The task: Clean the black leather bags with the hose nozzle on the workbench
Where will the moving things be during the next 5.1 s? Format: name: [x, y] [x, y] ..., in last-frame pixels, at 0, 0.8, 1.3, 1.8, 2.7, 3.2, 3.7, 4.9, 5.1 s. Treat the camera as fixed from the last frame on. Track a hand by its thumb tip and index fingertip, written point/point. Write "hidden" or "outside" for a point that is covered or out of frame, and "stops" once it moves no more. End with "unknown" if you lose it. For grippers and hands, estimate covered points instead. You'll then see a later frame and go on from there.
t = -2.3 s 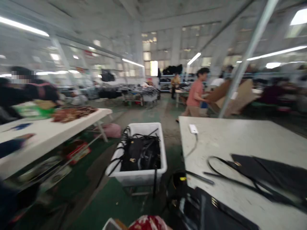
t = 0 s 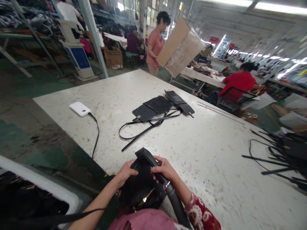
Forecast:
black leather bag with gold zipper: [139, 185] [125, 153] [179, 133] [182, 160] [176, 162] [176, 163] [174, 161] [175, 165] [174, 164]
black hose nozzle: [152, 164] [195, 169] [250, 209] outside [224, 212] [228, 216] [220, 223] [227, 198] [226, 188]
left hand: [136, 174]/[141, 164] [111, 131]/[109, 121] [183, 99]/[178, 96] [189, 190]/[200, 191] [185, 203]/[195, 182] [197, 193]/[198, 195] [195, 187]/[197, 189] [197, 210]/[206, 194] [196, 209]/[207, 196]
right hand: [152, 172]/[149, 158] [196, 178]/[194, 161] outside/[252, 209] outside [227, 229]/[223, 207] [231, 229]/[228, 212] outside/[222, 220] [228, 206]/[224, 192] [226, 191]/[224, 182]

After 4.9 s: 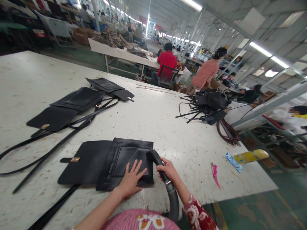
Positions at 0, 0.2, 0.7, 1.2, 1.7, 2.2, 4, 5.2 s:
black leather bag with gold zipper: [110, 164] [110, 163] [111, 165] [109, 171] [108, 173] [111, 175] hidden [109, 180]
black hose nozzle: [158, 162] [158, 153] [154, 144] [124, 157] [122, 148] [121, 155] hidden hidden
left hand: [141, 188]/[147, 168] [140, 188]/[148, 169] [143, 190]/[148, 173] [131, 194]/[137, 176] [129, 197]/[134, 178] [132, 195]/[136, 178] unknown
right hand: [157, 168]/[157, 158] [156, 156]/[157, 149] [152, 145]/[152, 142] [124, 162]/[123, 155] [119, 150]/[120, 147] [117, 157]/[119, 154] unknown

